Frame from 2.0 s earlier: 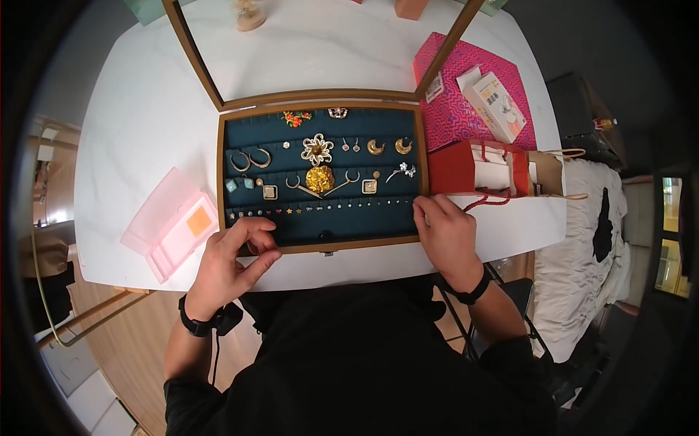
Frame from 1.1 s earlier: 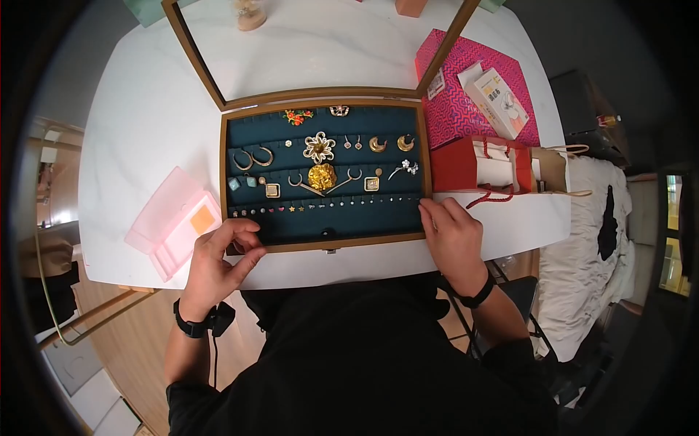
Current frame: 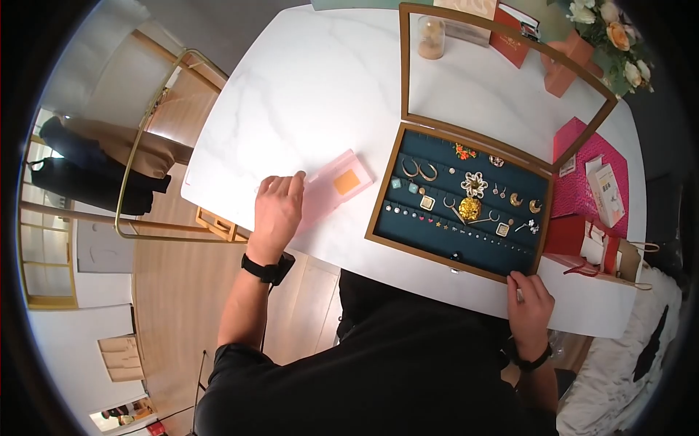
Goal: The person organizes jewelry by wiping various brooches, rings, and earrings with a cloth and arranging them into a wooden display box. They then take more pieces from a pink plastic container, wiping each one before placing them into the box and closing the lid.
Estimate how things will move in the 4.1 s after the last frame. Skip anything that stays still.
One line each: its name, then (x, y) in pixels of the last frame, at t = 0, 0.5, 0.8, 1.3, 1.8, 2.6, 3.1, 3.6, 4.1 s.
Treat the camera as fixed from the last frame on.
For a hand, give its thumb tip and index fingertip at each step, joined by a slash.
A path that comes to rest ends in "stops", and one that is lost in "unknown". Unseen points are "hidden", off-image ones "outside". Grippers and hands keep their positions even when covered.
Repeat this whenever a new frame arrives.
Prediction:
pink plastic container: (325, 190) (331, 186) (330, 177) (335, 175) (333, 168) (352, 157) stops
wooden display box with glass lid: (463, 203) (463, 203) (463, 203) (463, 203) (463, 203) (469, 201) (474, 202) (476, 192) (471, 165)
left hand: (299, 191)/(300, 179) (330, 206)/(332, 177) (331, 196)/(332, 172) (312, 205)/(270, 156) (306, 198)/(304, 189) (434, 50)/(438, 1) (444, 28)/outside (433, 45)/(436, 25) (392, 176)/(399, 166)
right hand: (510, 280)/(514, 274) (508, 280)/(511, 275) (506, 281)/(509, 275) (514, 284)/(519, 279) (516, 287)/(521, 282) (511, 289)/(530, 281) (510, 287)/(524, 282) (509, 280)/(522, 276) (515, 248)/(528, 242)

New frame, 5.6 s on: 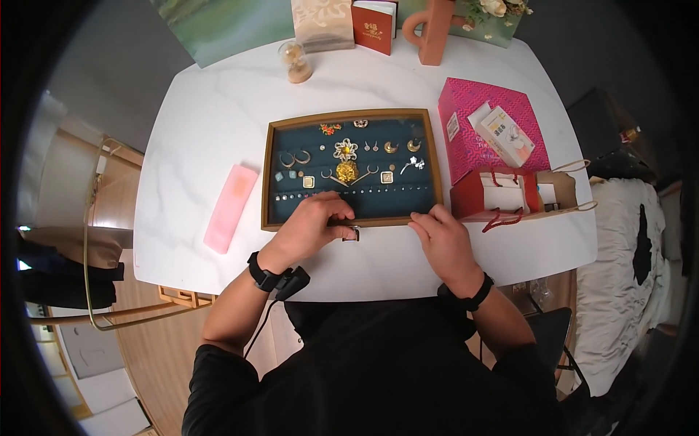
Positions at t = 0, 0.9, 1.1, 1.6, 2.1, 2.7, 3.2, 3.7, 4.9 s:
pink plastic container: (230, 208) (230, 208) (230, 208) (230, 208) (230, 208) (231, 199) (257, 251) (366, 247) (325, 234)
wooden display box with glass lid: (349, 170) (349, 169) (366, 147) stops
white cleaning cloth carton: (506, 136) (506, 136) (506, 136) (506, 136) (506, 136) (506, 136) (506, 136) (506, 131) (363, 247)
left hand: (353, 240)/(349, 218) (350, 235)/(348, 218) (323, 235)/(322, 214) (315, 226)/(314, 180) (327, 208)/(327, 162) (241, 231)/(219, 203) (239, 275)/(228, 246) (340, 267)/(354, 234) (349, 252)/(351, 218)
right hand: (412, 226)/(414, 216) (411, 226)/(414, 215) (413, 226)/(415, 217) (418, 240)/(422, 228) (410, 254)/(414, 243) (424, 269)/(430, 258) (441, 280)/(449, 269) (502, 142)/(524, 124) (418, 262)/(423, 236)

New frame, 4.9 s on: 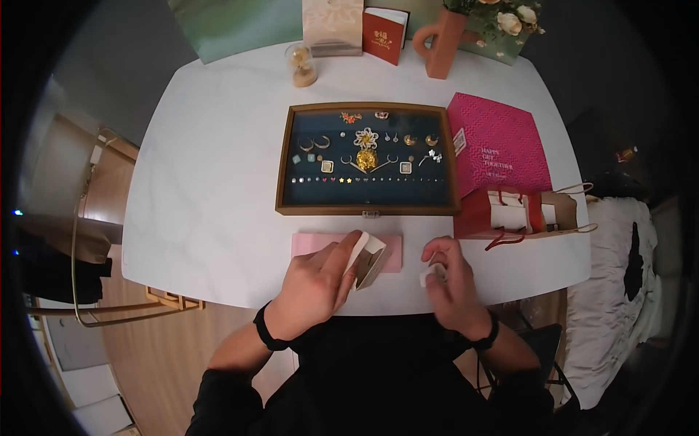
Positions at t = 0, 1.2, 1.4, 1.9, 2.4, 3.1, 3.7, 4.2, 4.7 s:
white cleaning cloth carton: (364, 262) (388, 272) (392, 270) (399, 272) (405, 271) (401, 272) (422, 293) (418, 246) (512, 150)
left hand: (351, 266)/(356, 232) (396, 262)/(402, 241) (386, 258)/(394, 237) (383, 257)/(399, 226) (391, 261)/(401, 215) (377, 257)/(390, 222) (412, 324)/(417, 241) (429, 261)/(445, 215) (542, 145)/(531, 140)
right hand: (420, 279)/(426, 253) (395, 305)/(389, 282) (409, 290)/(415, 260) (414, 283)/(411, 259) (418, 274)/(419, 245) (416, 276)/(417, 244) (482, 279)/(455, 265) (487, 277)/(491, 260) (525, 267)/(556, 255)

